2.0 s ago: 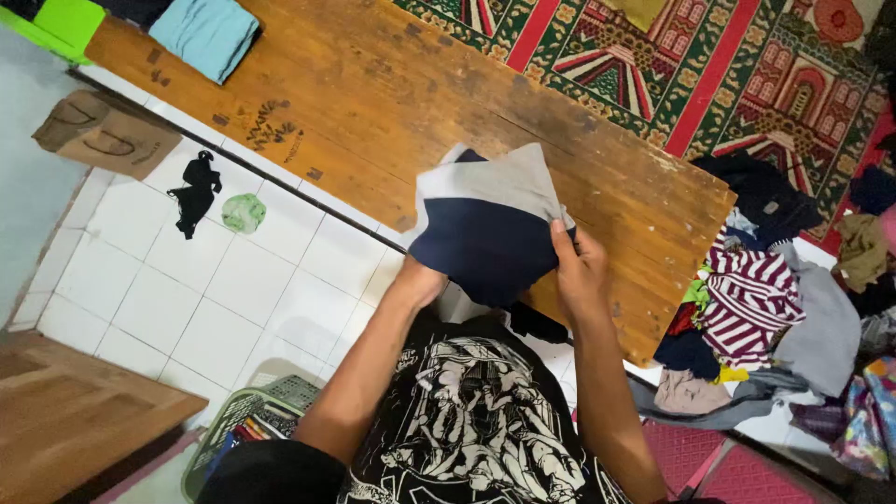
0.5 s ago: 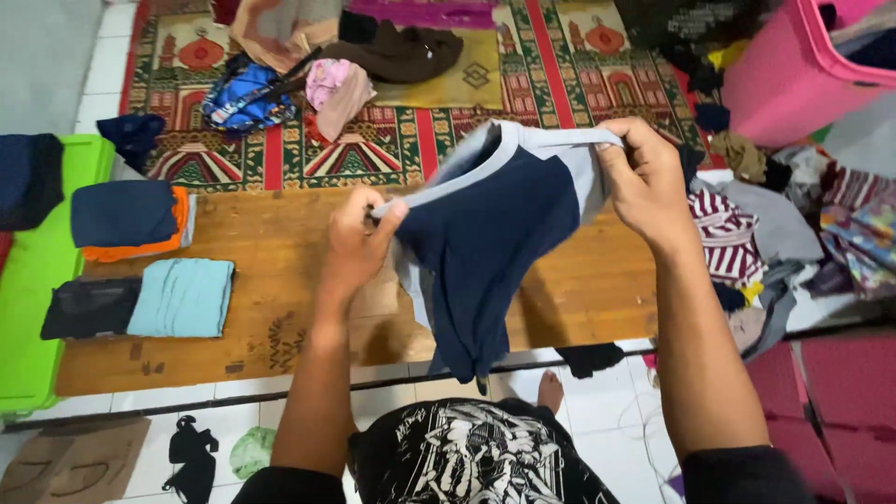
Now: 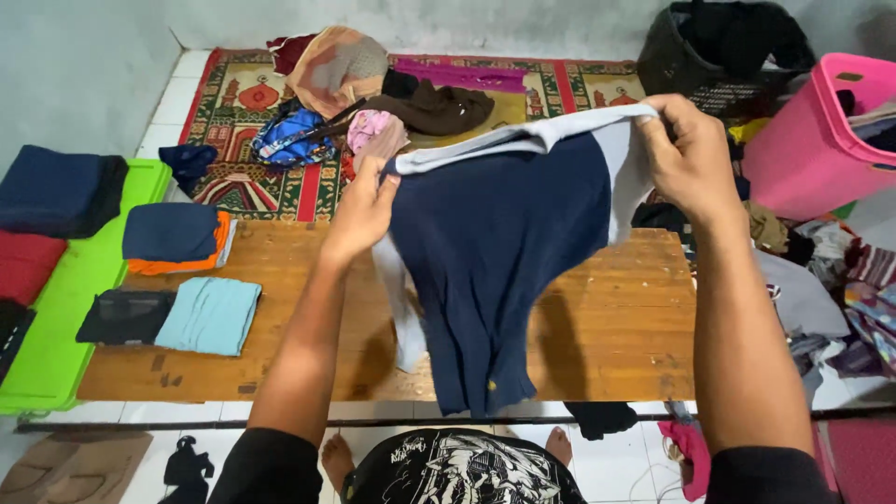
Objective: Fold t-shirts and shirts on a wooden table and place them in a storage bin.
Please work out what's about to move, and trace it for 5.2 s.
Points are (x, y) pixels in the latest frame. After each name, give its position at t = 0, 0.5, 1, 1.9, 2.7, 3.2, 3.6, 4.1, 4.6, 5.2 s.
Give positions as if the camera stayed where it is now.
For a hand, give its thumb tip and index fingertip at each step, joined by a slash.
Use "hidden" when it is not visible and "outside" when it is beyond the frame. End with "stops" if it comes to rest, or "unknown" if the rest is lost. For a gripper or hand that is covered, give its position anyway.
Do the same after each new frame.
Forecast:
navy shirt with grey sleeves: (497, 231) (506, 204) (474, 287) (464, 318) (498, 260) (512, 253) (495, 228) (492, 193) (443, 280) (431, 271)
left hand: (394, 181)/(386, 175) (391, 207)/(394, 184) (416, 341)/(415, 338) (419, 346)/(401, 301) (472, 284)/(477, 282) (447, 319)/(442, 311) (412, 224)/(406, 222) (369, 240)/(345, 229) (386, 365)/(370, 354) (327, 315)/(324, 297)
right hand: (639, 117)/(635, 115) (670, 151)/(675, 155) (590, 316)/(593, 308) (535, 330)/(527, 319) (463, 319)/(472, 272) (564, 246)/(570, 211) (633, 179)/(630, 173) (672, 198)/(680, 169) (579, 326)/(576, 320) (535, 320)/(554, 283)

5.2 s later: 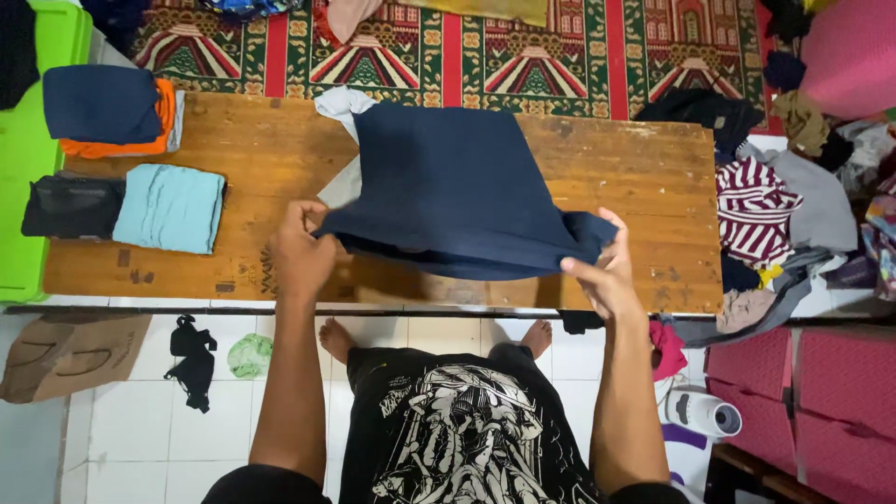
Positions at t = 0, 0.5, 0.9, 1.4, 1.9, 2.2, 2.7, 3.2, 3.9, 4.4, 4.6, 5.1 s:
navy shirt with grey sleeves: (451, 189) (424, 194) (458, 197) (476, 212) (458, 124) (461, 97) (443, 42) (430, 8) outside outside outside outside
left hand: (326, 235)/(322, 213) (318, 196)/(316, 201) (380, 246)/(372, 225) (381, 218)/(373, 210) (302, 60)/(265, 25) outside outside outside outside outside outside outside
right hand: (569, 255)/(598, 213) (546, 239)/(550, 231) (630, 245)/(628, 248) (672, 227)/(669, 223) (639, 117)/(663, 97) (674, 130)/(657, 106) outside outside outside outside outside outside

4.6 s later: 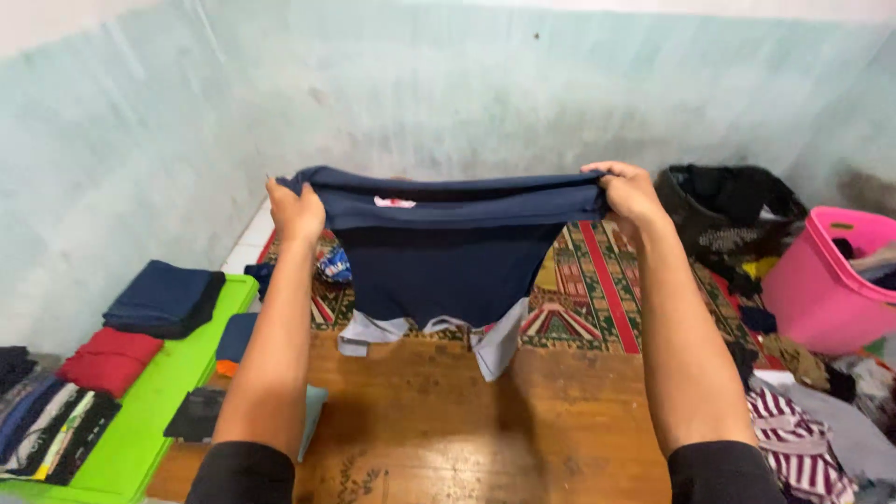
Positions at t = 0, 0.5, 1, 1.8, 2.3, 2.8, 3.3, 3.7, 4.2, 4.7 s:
navy shirt with grey sleeves: (441, 252) (432, 251) (379, 268) (436, 256) (454, 249) (395, 261) (470, 400) (457, 436) (484, 429) (476, 440)
left hand: (308, 183)/(280, 176) (298, 201)/(303, 195) (224, 224)/(212, 224) (303, 201)/(310, 193) (307, 185)/(316, 184) (217, 222)/(242, 233) outside outside/(491, 486) outside outside
right hand: (599, 182)/(582, 170) (581, 165)/(575, 151) (548, 181)/(534, 169) (604, 155)/(593, 157) (616, 130)/(610, 132) (557, 136)/(560, 131) (590, 275)/(597, 267) (570, 454)/(577, 433) outside/(647, 501) outside

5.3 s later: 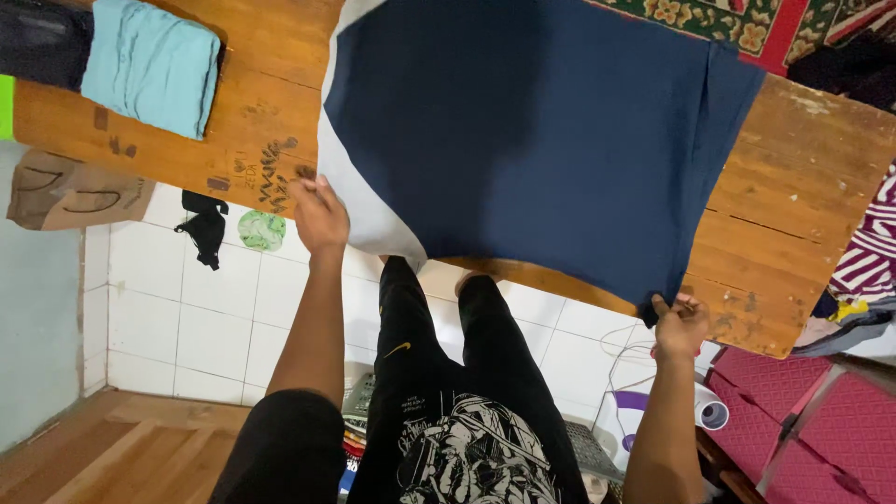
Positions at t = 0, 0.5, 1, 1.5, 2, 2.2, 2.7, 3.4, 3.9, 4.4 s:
navy shirt with grey sleeves: (518, 140) (539, 140) (553, 132) (562, 126) (565, 128) (567, 122) (582, 116) (574, 128) (574, 130) (567, 126)
left hand: (319, 177)/(313, 187) (347, 211)/(331, 210) (478, 144)/(446, 117) (483, 144)/(451, 115) (482, 150)/(450, 121) (484, 150)/(452, 120) (484, 152)/(453, 121) (489, 151)/(459, 115) (493, 165)/(463, 126) (502, 155)/(470, 118)
right hand: (656, 296)/(678, 297) (661, 316)/(681, 316) (715, 156)/(735, 144) (767, 131)/(773, 127) (774, 103)/(796, 93) (764, 78)/(778, 76) (776, 63)/(796, 44) (612, 129)/(613, 92) (551, 78)/(550, 33) (571, 120)/(593, 85)

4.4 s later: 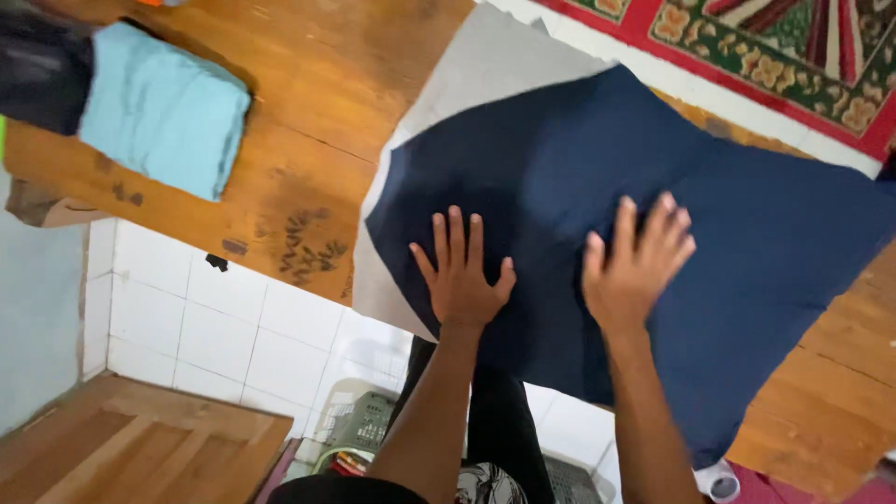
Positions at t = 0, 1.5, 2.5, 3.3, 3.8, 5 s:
navy shirt with grey sleeves: (588, 245) (572, 242) (542, 206) (531, 185) (545, 203) (542, 235)
left hand: (506, 258)/(475, 213) (444, 239)/(435, 182) (428, 219)/(412, 159) (387, 260)/(366, 199) (550, 233)/(552, 179) (479, 152)/(469, 99)
right hand: (594, 236)/(628, 202) (617, 273)/(656, 245) (682, 303)/(716, 269) (753, 391)/(796, 379) (585, 275)/(608, 242) (654, 222)/(673, 182)

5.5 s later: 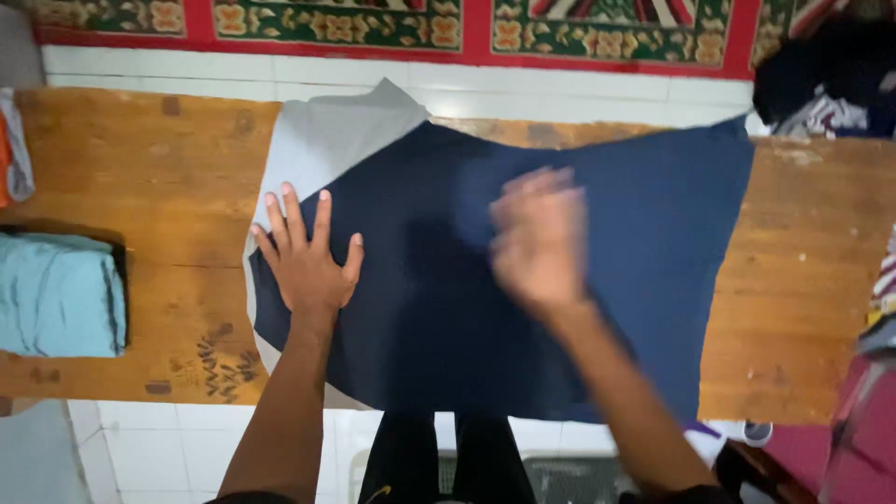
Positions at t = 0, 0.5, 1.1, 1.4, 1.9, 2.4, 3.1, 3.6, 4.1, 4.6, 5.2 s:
navy shirt with grey sleeves: (483, 273) (499, 267) (498, 242) (498, 242) (487, 259) (502, 285) (505, 223) (502, 232) (493, 244) (516, 237) (501, 262)
left hand: (356, 235)/(325, 193) (357, 237)/(322, 194) (297, 364)/(273, 341) (323, 422)/(287, 403) (336, 428)/(330, 423) (318, 465)/(327, 479) (306, 339)/(308, 312) (366, 427)/(328, 414) (293, 417)/(304, 406) (312, 357)/(270, 345) (296, 374)/(282, 368)
right hand: (510, 237)/(506, 199) (465, 228)/(471, 186) (628, 398)/(670, 389) (664, 400)/(650, 395) (656, 402)/(651, 403) (692, 425)/(695, 416) (717, 320)/(704, 315) (700, 328)/(717, 318) (690, 350)/(702, 339) (710, 362)/(722, 350) (699, 376)/(718, 377)

